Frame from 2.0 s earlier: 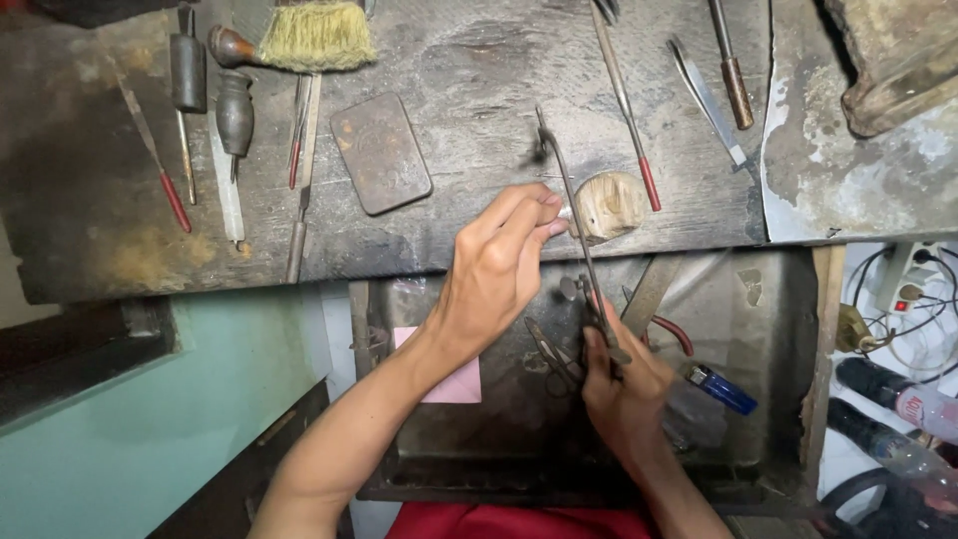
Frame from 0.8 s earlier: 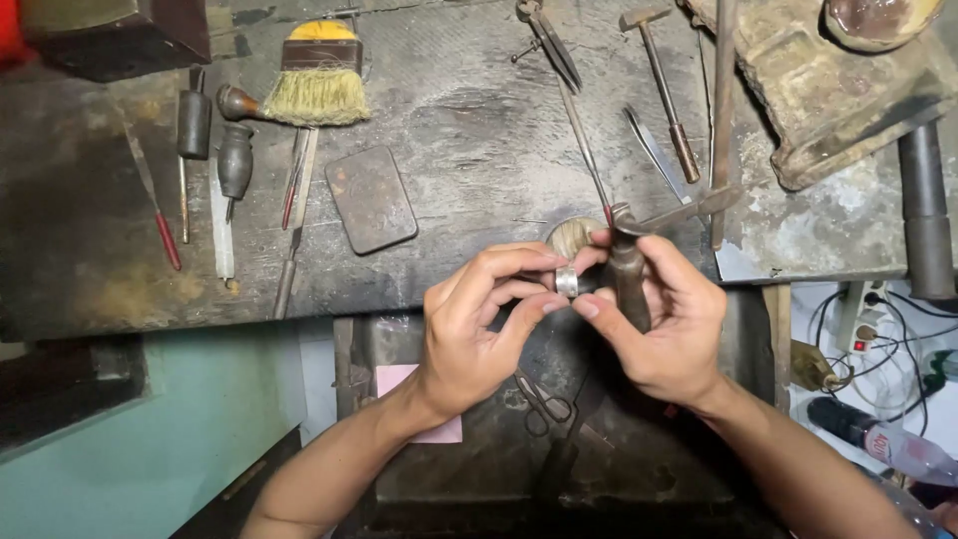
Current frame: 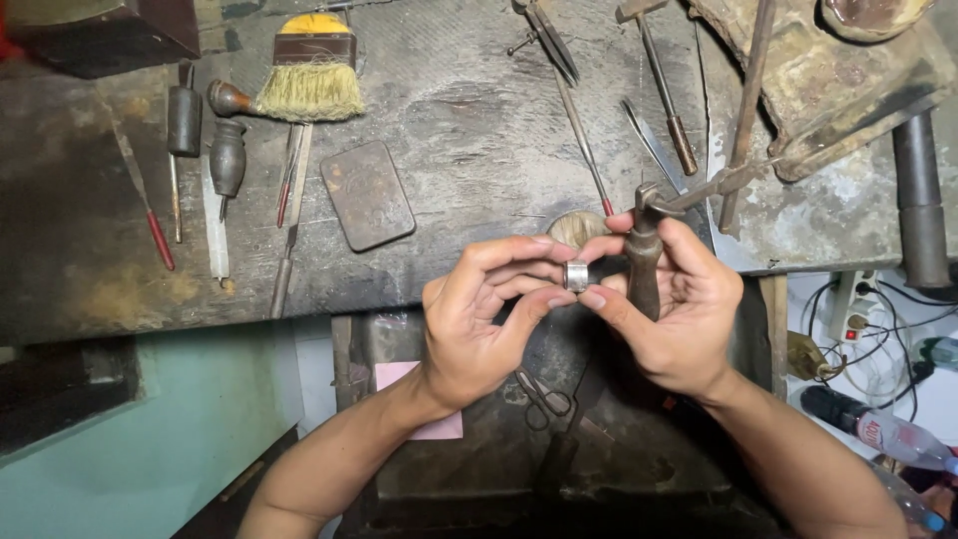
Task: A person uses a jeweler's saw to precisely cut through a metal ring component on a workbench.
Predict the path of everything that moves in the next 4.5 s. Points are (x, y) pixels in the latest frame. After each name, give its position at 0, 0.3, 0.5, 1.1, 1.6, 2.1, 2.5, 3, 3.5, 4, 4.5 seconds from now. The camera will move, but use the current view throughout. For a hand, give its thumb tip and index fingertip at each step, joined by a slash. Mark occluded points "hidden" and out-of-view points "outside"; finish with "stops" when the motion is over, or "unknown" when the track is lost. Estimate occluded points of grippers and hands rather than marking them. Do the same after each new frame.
jeweler's saw: (747, 120) (743, 121) (746, 123) (748, 126) (740, 127) (588, 233) (582, 232) (564, 230) (541, 234) (550, 259) (562, 240)
silver metal ring: (576, 275) (576, 274) (577, 275) (576, 276) (571, 268) (543, 242) (543, 246) (539, 249) stops
left hand: (561, 284)/(545, 242) (563, 284)/(540, 239) (559, 283)/(535, 236) (560, 291)/(524, 238) (557, 288)/(529, 227) (537, 253)/(544, 232) (538, 250)/(545, 234) (526, 253)/(528, 258) (525, 255)/(530, 253) (525, 252)/(529, 254) (531, 251)/(533, 242)
right hand: (584, 289)/(611, 224) (585, 290)/(613, 225) (586, 290)/(614, 226) (585, 287)/(615, 238) (608, 265)/(618, 214) (598, 357)/(591, 320) (575, 343)/(571, 317) (568, 333)/(568, 305) (564, 328)/(567, 303) (566, 355)/(566, 339) (574, 346)/(574, 371)

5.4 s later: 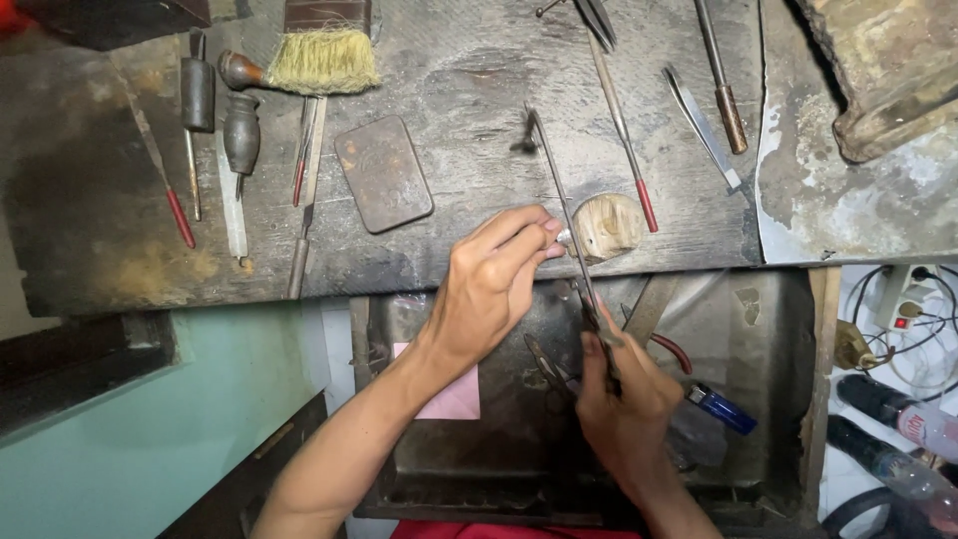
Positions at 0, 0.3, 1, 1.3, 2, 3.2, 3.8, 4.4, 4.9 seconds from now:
jeweler's saw: (573, 235) (593, 276) (566, 224) (570, 230) (578, 245) (578, 276) (569, 232) (566, 232) (583, 273)
right hand: (586, 338)/(589, 319) (603, 376)/(607, 348) (593, 321)/(591, 294) (596, 330)/(594, 299) (603, 343)/(605, 310) (595, 372)/(603, 341) (598, 327)/(599, 295) (596, 326)/(595, 293) (603, 373)/(606, 343)

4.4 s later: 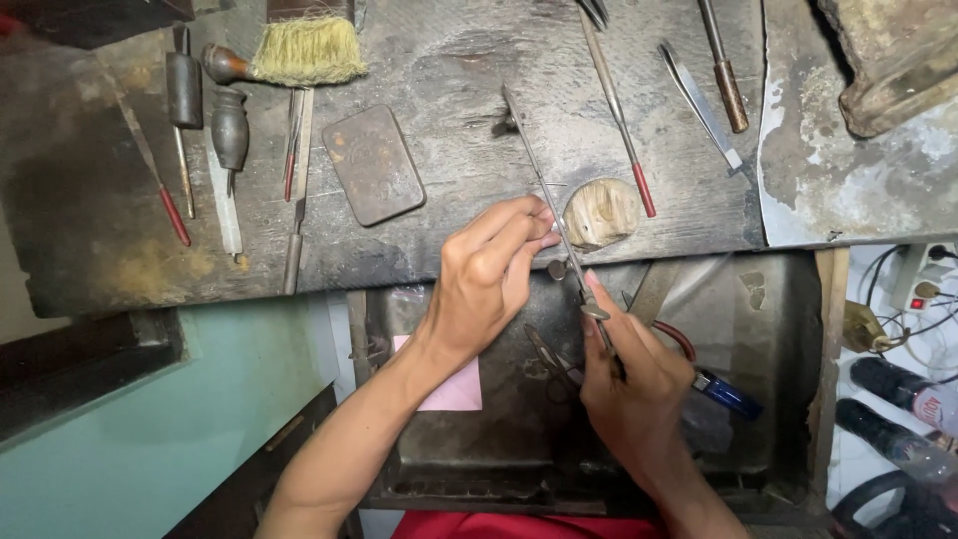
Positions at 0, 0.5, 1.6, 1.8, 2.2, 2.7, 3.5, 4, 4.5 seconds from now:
jeweler's saw: (557, 219) (578, 261) (552, 216) (555, 225) (569, 251) (562, 226) (573, 251) (583, 212) (564, 218)
right hand: (589, 314)/(588, 281) (599, 362)/(601, 331) (591, 314)/(585, 283) (591, 322)/(590, 283) (602, 348)/(601, 317) (596, 322)/(595, 289) (595, 351)/(600, 320) (598, 317)/(593, 292) (587, 324)/(591, 308)

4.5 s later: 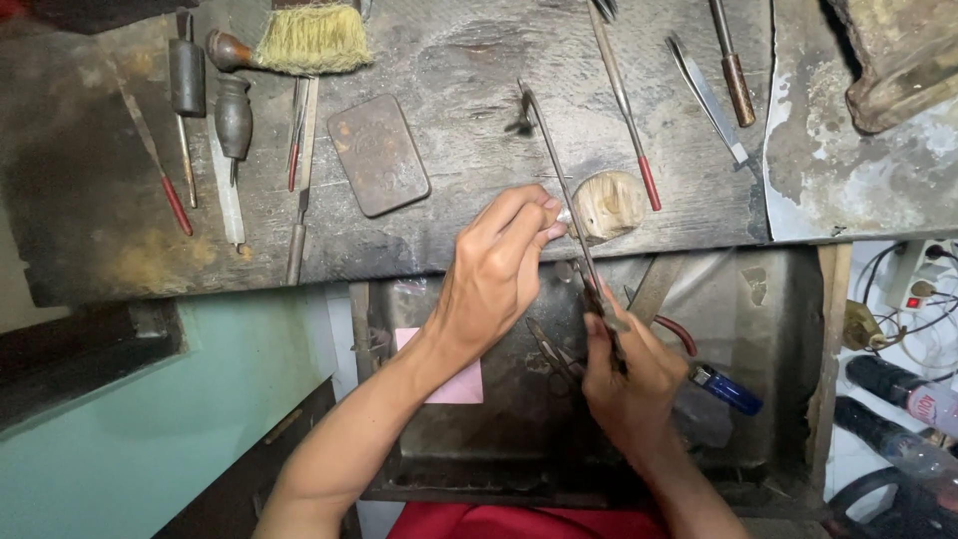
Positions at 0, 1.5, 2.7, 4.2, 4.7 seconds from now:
jeweler's saw: (570, 210) (802, 98) (818, 102) (762, 139) (604, 218)
silver metal ring: (564, 216) (595, 248) (601, 249) (562, 210) (561, 211)
left hand: (543, 217)/(540, 240) (579, 254)/(573, 210) (589, 257)/(568, 193) (588, 231)/(559, 172) (567, 222)/(561, 204)
right hand: (592, 316)/(596, 300) (605, 264)/(641, 208) (611, 264)/(651, 198) (661, 299)/(675, 244) (618, 337)/(630, 299)

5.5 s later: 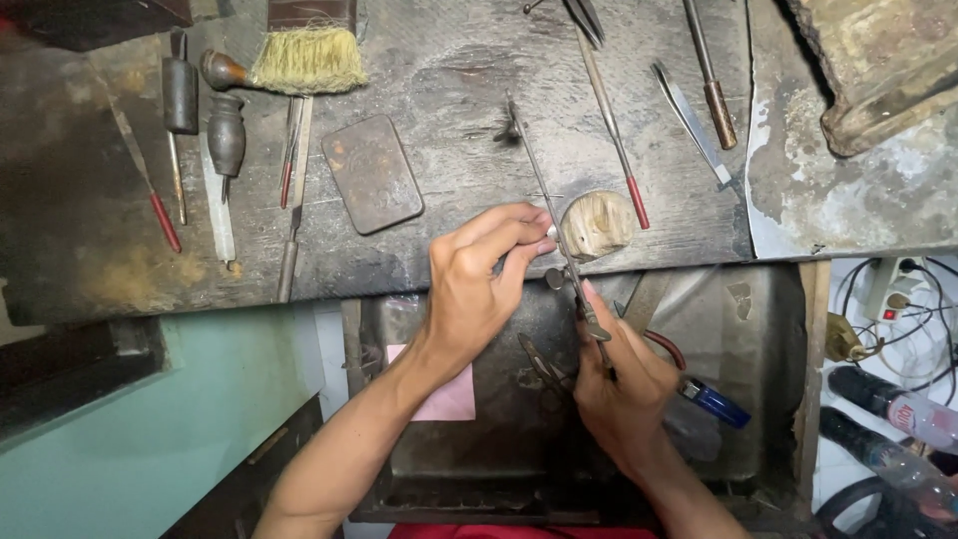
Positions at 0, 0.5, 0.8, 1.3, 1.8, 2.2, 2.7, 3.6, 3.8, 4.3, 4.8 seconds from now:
jeweler's saw: (557, 225) (557, 222) (554, 222) (554, 226) (559, 222) (556, 220) (555, 221) (584, 275) (564, 237) (552, 219) (570, 257)
right hand: (588, 322)/(587, 291) (579, 323)/(584, 293) (579, 328)/(580, 290) (583, 326)/(580, 293) (587, 328)/(587, 293) (589, 322)/(585, 292) (590, 324)/(582, 293) (604, 372)/(600, 348) (594, 337)/(593, 307) (582, 315)/(578, 284) (600, 357)/(596, 324)

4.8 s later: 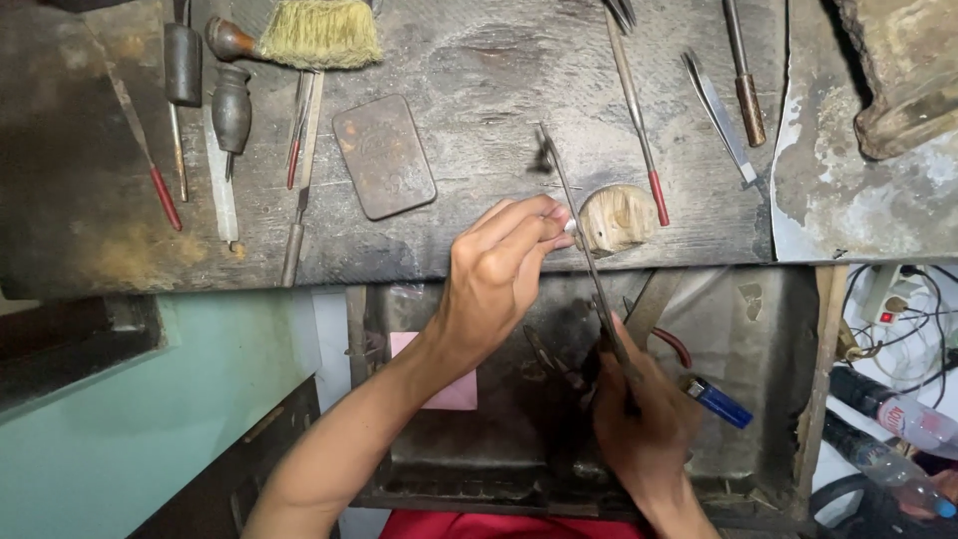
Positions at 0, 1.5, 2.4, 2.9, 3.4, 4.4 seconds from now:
jeweler's saw: (588, 252) (587, 230) (579, 227) (596, 246) (580, 216) (617, 259)
right hand: (613, 354)/(612, 321) (614, 338)/(616, 304) (610, 333)/(607, 296) (615, 352)/(615, 320) (608, 321)/(604, 286) (611, 376)/(616, 343)

